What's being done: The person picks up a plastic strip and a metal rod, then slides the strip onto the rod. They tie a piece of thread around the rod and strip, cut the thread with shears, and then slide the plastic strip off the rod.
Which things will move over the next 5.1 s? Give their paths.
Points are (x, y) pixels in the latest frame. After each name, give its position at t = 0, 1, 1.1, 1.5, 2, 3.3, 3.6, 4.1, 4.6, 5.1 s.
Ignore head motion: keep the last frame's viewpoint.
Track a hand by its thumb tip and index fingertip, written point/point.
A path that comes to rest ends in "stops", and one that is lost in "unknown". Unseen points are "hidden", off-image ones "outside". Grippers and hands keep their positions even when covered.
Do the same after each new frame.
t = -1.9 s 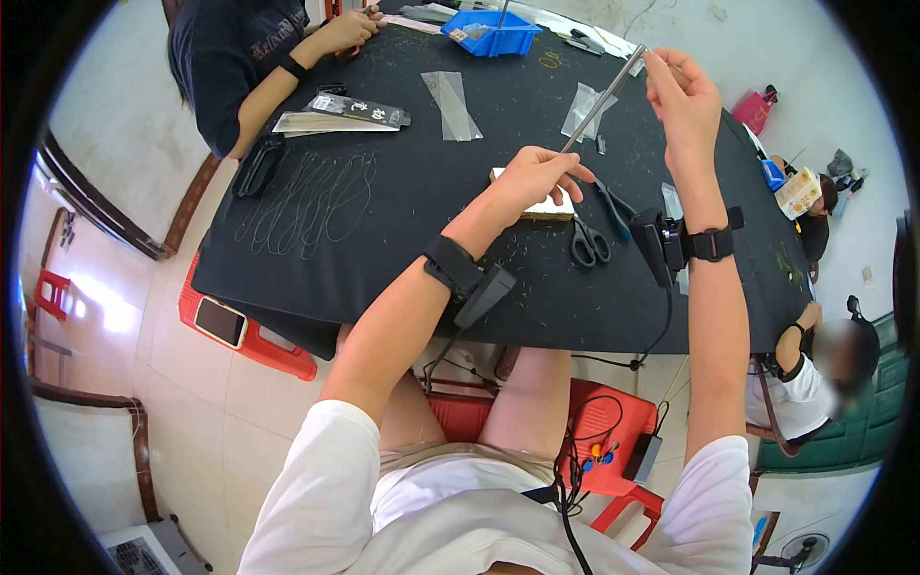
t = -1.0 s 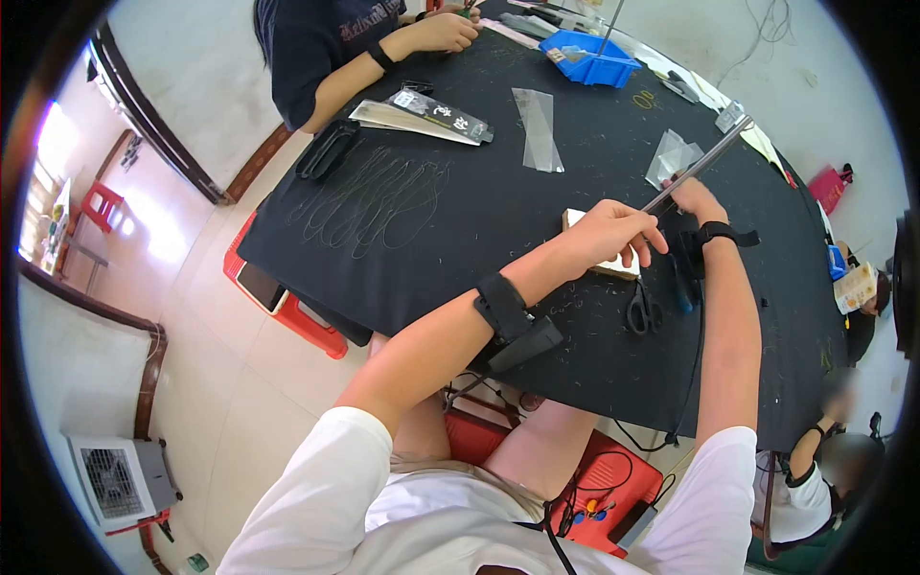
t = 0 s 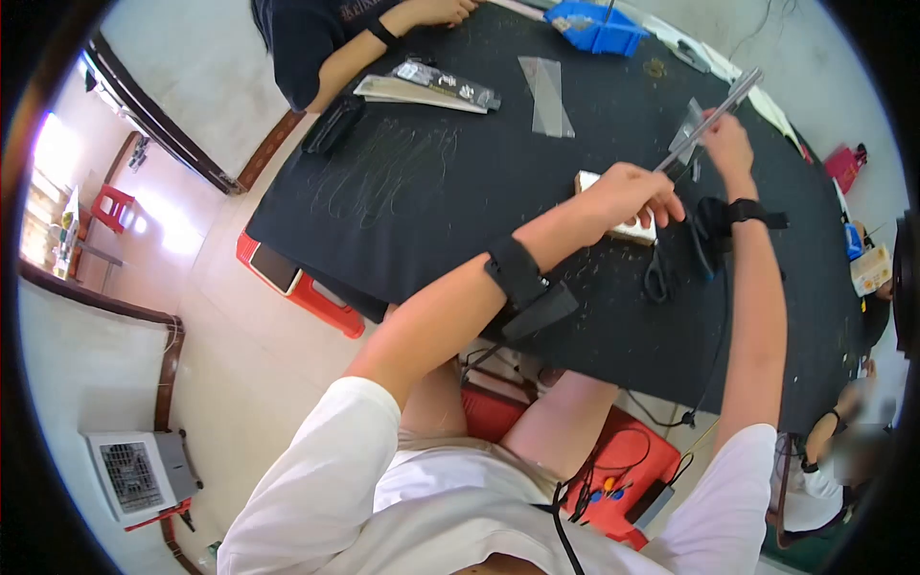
clear plastic strip: (691, 132) (713, 136) (709, 129) (685, 112) (702, 123) (699, 201) (700, 206) (697, 210) (696, 211) (697, 229)
clear plastic strip: hidden hidden hidden hidden hidden (705, 162) (699, 191) stops
right hand: (703, 124)/(706, 114) (734, 105)/(742, 88) (736, 107)/(740, 91) (719, 120)/(713, 105) (717, 134)/(710, 126) (701, 206)/(702, 184) (701, 217)/(701, 180) (691, 229)/(694, 179) (682, 242)/(687, 183) (714, 205)/(707, 171)

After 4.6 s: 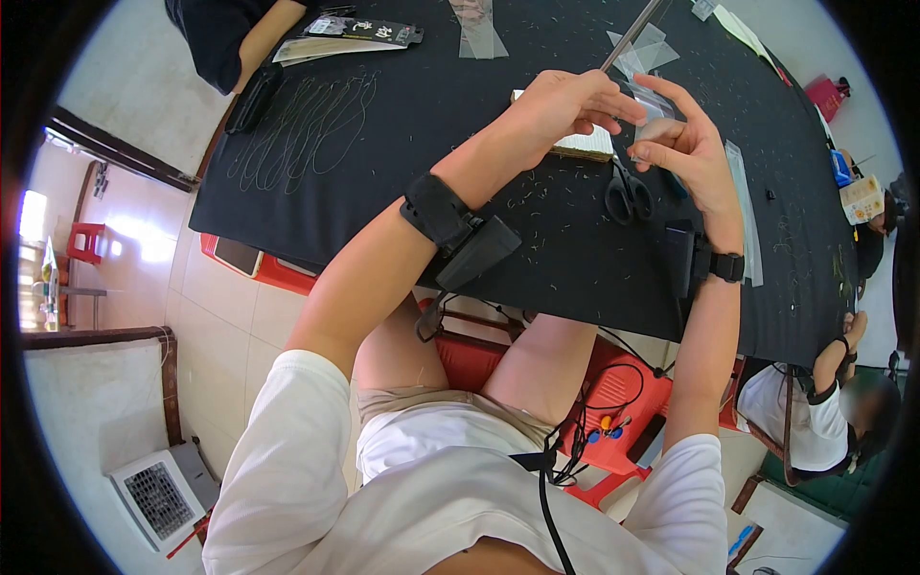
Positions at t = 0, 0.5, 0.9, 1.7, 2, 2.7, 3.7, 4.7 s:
clear plastic strip: (654, 115) (658, 136) (650, 144) (648, 136) (654, 127) (711, 112) hidden hidden
left hand: (611, 84)/(632, 112) (616, 89)/(635, 123) (611, 89)/(627, 136) (608, 87)/(625, 129) stops
right hand: (640, 151)/(638, 84) (675, 107)/(663, 71) (686, 107)/(681, 85) (684, 107)/(684, 95) (680, 105)/(675, 93) (731, 108)/(721, 96) unknown

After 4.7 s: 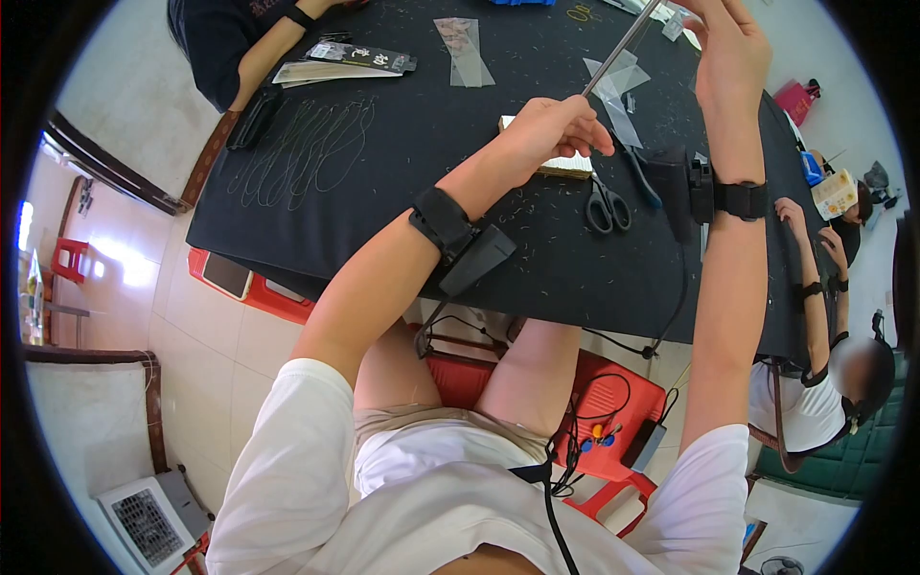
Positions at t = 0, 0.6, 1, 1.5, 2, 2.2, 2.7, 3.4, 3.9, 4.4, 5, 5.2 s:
clear plastic strip: hidden hidden (703, 84) (698, 87) (620, 152) (620, 152) (551, 98) (564, 98) (654, 183) (640, 168) (660, 117) (677, 89)
right hand: outside outside outside outside outside (698, 30)/(685, 23) (579, 120)/(585, 101) (574, 125)/(581, 102) (640, 169)/(638, 144) (650, 146)/(647, 129) (666, 104)/(665, 104) (724, 40)/(704, 44)

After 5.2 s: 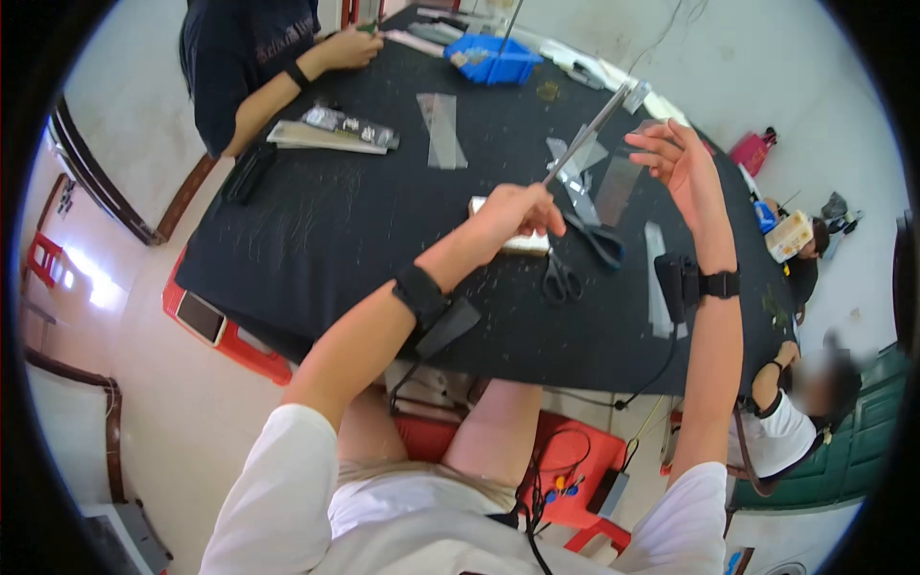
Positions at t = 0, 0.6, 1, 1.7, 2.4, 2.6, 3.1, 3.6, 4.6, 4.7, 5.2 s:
clear plastic strip: (621, 181) (635, 83) (630, 82) (625, 105) (582, 144) (578, 149) (574, 153) (561, 158) (548, 169) stops
left hand: (547, 196)/(556, 226) (546, 198)/(555, 225) (547, 196)/(554, 223) (546, 195)/(555, 222) (546, 197)/(555, 226) (546, 196)/(556, 225) (545, 194)/(555, 221) (549, 199)/(556, 223) (554, 277)/(545, 293) stops
right hand: (669, 128)/(651, 132) (667, 67)/(664, 43) (650, 66)/(660, 40) (643, 82)/(648, 62) (613, 117)/(633, 88) (593, 133)/(621, 102) (568, 172)/(579, 150) (608, 100)/(603, 94) (613, 122)/(619, 107) (622, 114)/(627, 100) (628, 108)/(634, 95)

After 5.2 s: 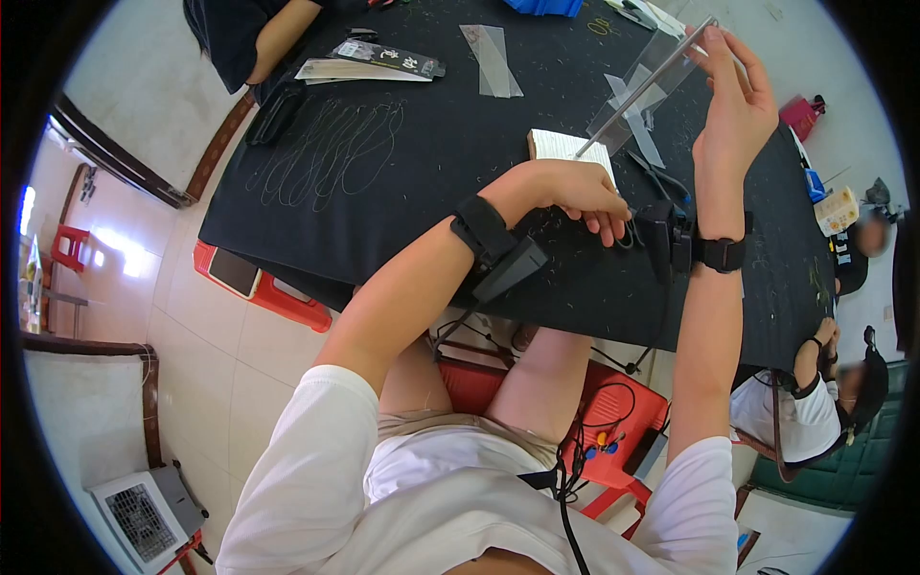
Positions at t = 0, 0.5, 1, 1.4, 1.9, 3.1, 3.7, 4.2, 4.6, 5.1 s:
clear plastic strip: (640, 92) (642, 91) (646, 92) (658, 83) hidden (725, 232) (724, 232) (725, 236) stops
right hand: (715, 42)/(717, 31) (717, 35)/(719, 27) (715, 29)/(718, 24) (738, 8)/(734, 5) unknown

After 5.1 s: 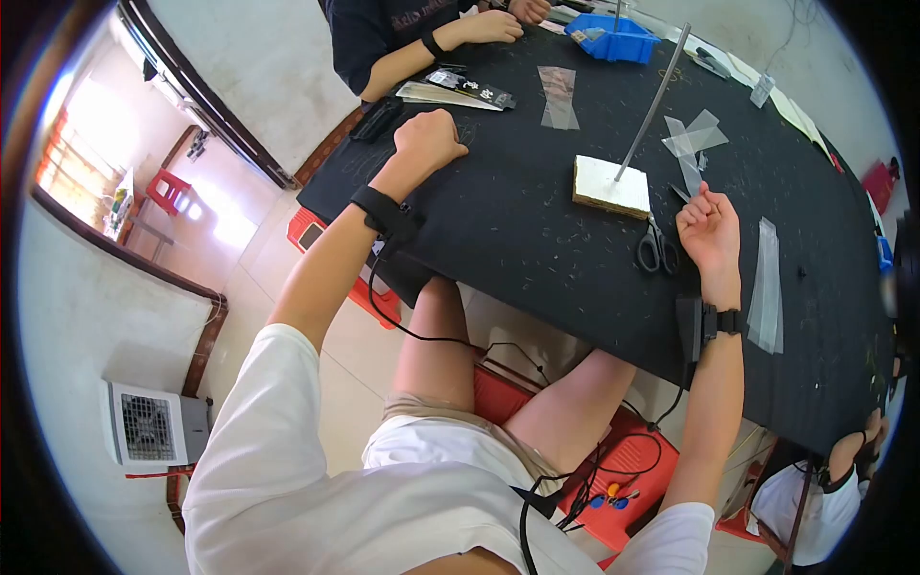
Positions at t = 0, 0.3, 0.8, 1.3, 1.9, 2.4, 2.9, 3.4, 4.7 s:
clear plastic strip: (686, 158) (686, 158) (686, 158) (686, 158) (686, 158) (686, 157) (698, 156) (767, 294) (741, 249)
thin thread loop: hidden (438, 171) (438, 175) (448, 164) (535, 172) (546, 179) (535, 177) (537, 181) (595, 214)
left hand: (459, 155)/(449, 147) (461, 148)/(453, 141) (454, 148)/(446, 143) (476, 132)/(467, 141) (545, 139)/(539, 147) (545, 138)/(535, 146) (528, 135)/(521, 142) (529, 139)/(523, 145) (623, 166)/(627, 180)
right hand: (707, 190)/(701, 183) (705, 190)/(698, 182) (701, 192)/(693, 185) (702, 190)/(694, 184) (721, 189)/(714, 181) (687, 188)/(706, 192) (721, 169)/(723, 172) (789, 311)/(783, 316) (653, 166)/(633, 169)

